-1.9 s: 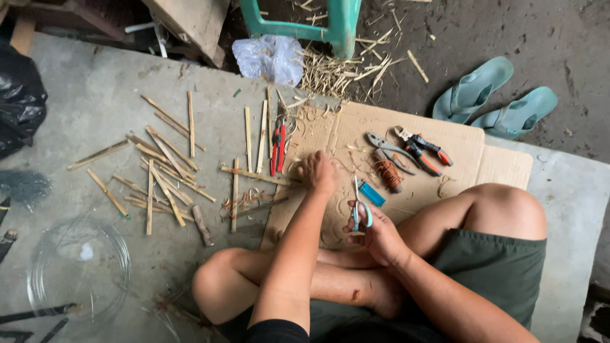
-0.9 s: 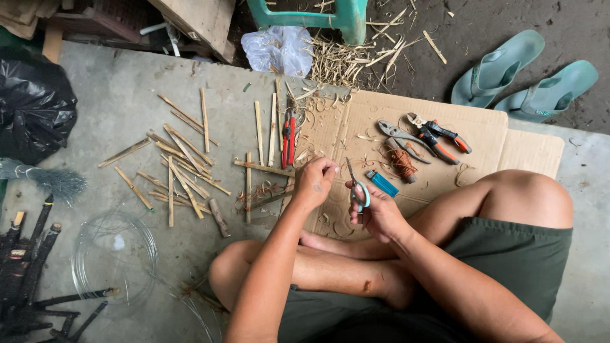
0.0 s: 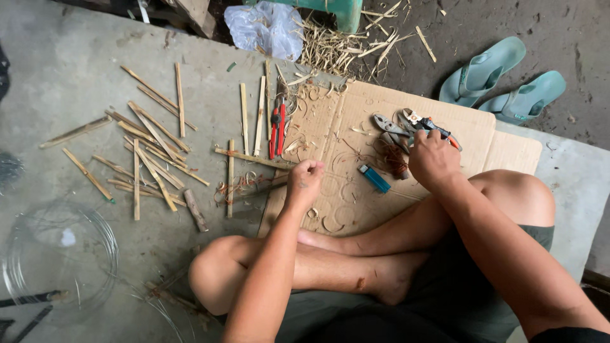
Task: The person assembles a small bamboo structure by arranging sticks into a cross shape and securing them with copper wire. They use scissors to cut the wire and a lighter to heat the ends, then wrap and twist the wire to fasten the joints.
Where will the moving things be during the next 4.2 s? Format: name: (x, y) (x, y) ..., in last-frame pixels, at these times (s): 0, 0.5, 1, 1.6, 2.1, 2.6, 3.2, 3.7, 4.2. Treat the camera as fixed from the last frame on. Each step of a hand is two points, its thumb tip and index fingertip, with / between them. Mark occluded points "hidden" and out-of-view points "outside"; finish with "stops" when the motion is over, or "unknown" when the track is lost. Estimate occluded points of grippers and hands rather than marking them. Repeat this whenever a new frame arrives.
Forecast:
scissors with light blue handles: (416, 131) (422, 148) stops
tied three-stick bamboo frame: (247, 174) (247, 174) (247, 174) (262, 177) (241, 168) (263, 183) (329, 210) (325, 228) (325, 238)
length of thin copper-colored cord: hidden (358, 177) (340, 184) (341, 180) hidden hidden (466, 176) (456, 178) (456, 175)
left hand: (319, 167)/(322, 165) (346, 178)/(339, 152) (306, 170)/(302, 153) (246, 155)/(240, 143) (233, 160)/(234, 150) (229, 169)/(238, 159) (295, 193)/(301, 171) (312, 206)/(315, 185) (322, 199)/(322, 207)
right hand: (421, 148)/(422, 143) (354, 191)/(350, 156) (375, 171)/(370, 159) (405, 157)/(404, 149) unknown

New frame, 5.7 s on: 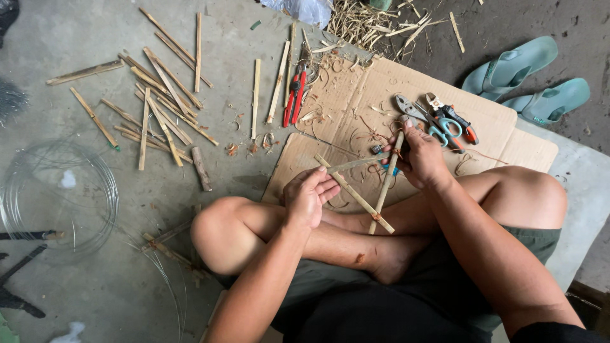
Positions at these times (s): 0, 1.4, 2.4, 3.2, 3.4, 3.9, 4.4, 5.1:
tied three-stick bamboo frame: (365, 182) (357, 175) (371, 183) (351, 211) (343, 206) (348, 190) (346, 193) (329, 194)
left hand: (321, 168)/(326, 169) (326, 162)/(311, 147) (335, 171)/(333, 187) (349, 173)/(337, 172) (349, 167)/(339, 150) (336, 159)/(343, 137) (346, 165)/(351, 151) (350, 161)/(354, 135)
right hand: (410, 121)/(395, 137) (386, 146)/(387, 148) (392, 128)/(385, 147) (354, 186)/(348, 186) (344, 178)/(346, 183) (353, 160)/(348, 156) (357, 168)/(354, 166) (363, 156)/(357, 159)

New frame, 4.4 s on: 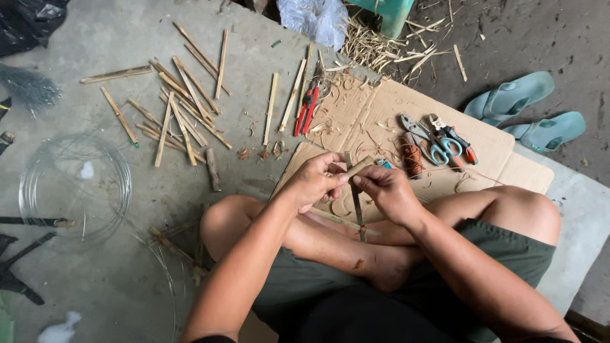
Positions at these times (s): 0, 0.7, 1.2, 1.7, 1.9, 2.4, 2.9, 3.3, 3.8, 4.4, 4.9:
tied three-stick bamboo frame: (346, 203) (329, 202) (322, 166) (312, 167) (305, 165) (318, 164) (315, 169) (318, 172) (322, 173) (329, 175) (320, 168)
length of thin copper-colored cord: (479, 174) (477, 169) (471, 174) (469, 169) (472, 173) (471, 173) (470, 174) (475, 174) (474, 173) (372, 185) (369, 176)
left hand: (347, 176)/(352, 164) (351, 172)/(355, 149) (353, 163)/(354, 164) (350, 163)/(352, 164) (339, 162)/(341, 163) (354, 164)/(356, 167) (357, 172)/(356, 180) (362, 180)/(360, 189) (365, 188)/(365, 182) (368, 189)/(370, 193) (357, 168)/(360, 172)
right hand: (357, 179)/(354, 178) (363, 167)/(357, 171) (369, 163)/(366, 165) (363, 163)/(357, 168) (380, 161)/(373, 152) (386, 172)/(383, 169) (368, 186)/(362, 180) (368, 187)/(363, 181) (370, 189)/(368, 183) (383, 164)/(380, 166) (373, 168)/(374, 168)

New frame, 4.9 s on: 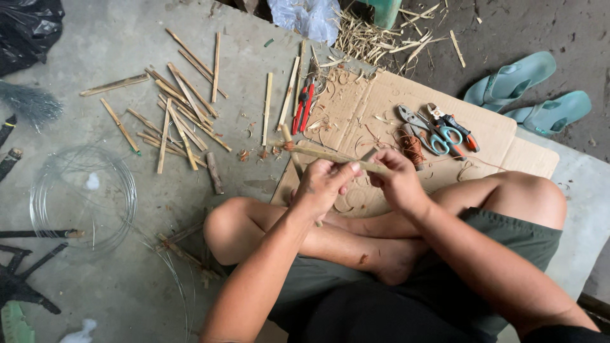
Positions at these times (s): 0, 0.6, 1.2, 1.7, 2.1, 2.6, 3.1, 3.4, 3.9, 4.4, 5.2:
tied three-stick bamboo frame: (318, 165) (308, 165) (307, 158) (310, 170) (308, 174) (308, 177) (305, 177) (304, 178) (307, 176) (307, 168) (311, 161)
length of thin copper-colored cord: (367, 171) (347, 172) (355, 165) (353, 164) (424, 188) (350, 171) (346, 171) (345, 171) (345, 168) (360, 163) (355, 178)
left hand: (355, 164)/(358, 168) (346, 155)/(348, 165) (343, 153)/(342, 162) (349, 165)/(350, 175) (345, 167)/(349, 173) (345, 168)/(349, 174) (343, 171)/(346, 175) (341, 172)/(343, 172) (343, 170)/(344, 172) (347, 161)/(347, 172) (350, 163)/(351, 170)
right hand: (371, 164)/(373, 163) (343, 178)/(345, 181) (363, 179)/(363, 171) (368, 157)/(361, 162) (362, 159)/(354, 163) (370, 154)/(359, 166) (364, 165)/(354, 170) (364, 164)/(354, 170) (372, 155)/(355, 167) (376, 161)/(369, 163) (367, 196)/(363, 192)

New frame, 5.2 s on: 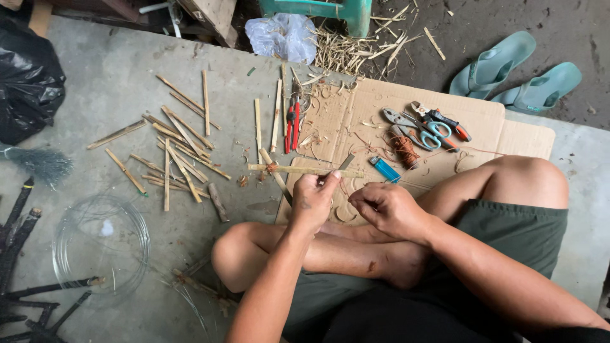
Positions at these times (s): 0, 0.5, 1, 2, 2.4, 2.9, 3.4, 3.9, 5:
tied three-stick bamboo frame: (300, 178) (302, 182) (312, 187) (313, 197) (289, 185) (310, 192) (300, 174) (313, 191) (312, 194)
length of thin copper-colored cord: (344, 188) (346, 193) (358, 189) (357, 202) (339, 198) (359, 196) (340, 197) (359, 201) (355, 206)
left hand: (338, 174)/(340, 180) (342, 181)/(340, 186) (354, 197)/(354, 202) (355, 211)/(353, 213) (336, 193)/(334, 199) (351, 213)/(349, 211) (338, 180)/(334, 184) (355, 212)/(352, 211) (351, 221)/(351, 222)
right hand: (358, 205)/(353, 201) (363, 217)/(356, 210) (368, 178)/(365, 177) (370, 193)/(363, 191) (347, 214)/(345, 217) (362, 183)/(359, 186) (344, 212)/(340, 213) (363, 189)/(360, 190) (356, 187)/(356, 190)

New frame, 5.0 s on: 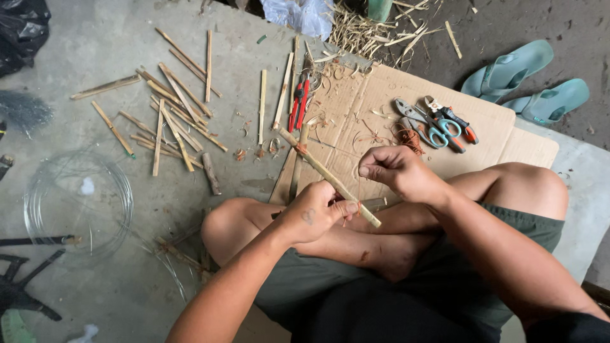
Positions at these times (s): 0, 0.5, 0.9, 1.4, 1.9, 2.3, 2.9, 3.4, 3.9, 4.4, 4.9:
tied three-stick bamboo frame: (317, 174) (297, 167) (324, 194) (343, 217) (358, 211) (365, 218) (352, 203) (337, 198) (324, 189) (317, 185) (327, 210)
length of thin copper-colored cord: (359, 191) (340, 202) (336, 208) (341, 213) (368, 222) (372, 229) (364, 229) (364, 228) (362, 220) (402, 188) (339, 218)
left hand: (356, 206)/(355, 206) (330, 191)/(322, 190) (344, 234)/(334, 227) (364, 245)/(355, 241) (374, 259)/(367, 253) (379, 267)/(374, 259) (373, 249)/(368, 241) (360, 232)/(345, 209) (351, 223)/(339, 196) (342, 217)/(334, 197) (345, 237)/(335, 229)
right hand: (362, 172)/(361, 175) (356, 211)/(354, 212) (346, 204)/(329, 191) (328, 201)/(312, 196) (377, 193)/(371, 200) (373, 204)/(360, 214) (374, 188)/(371, 189) (375, 191)/(378, 193) (380, 193)/(383, 197) (370, 222)/(372, 222) (317, 195)/(307, 187)

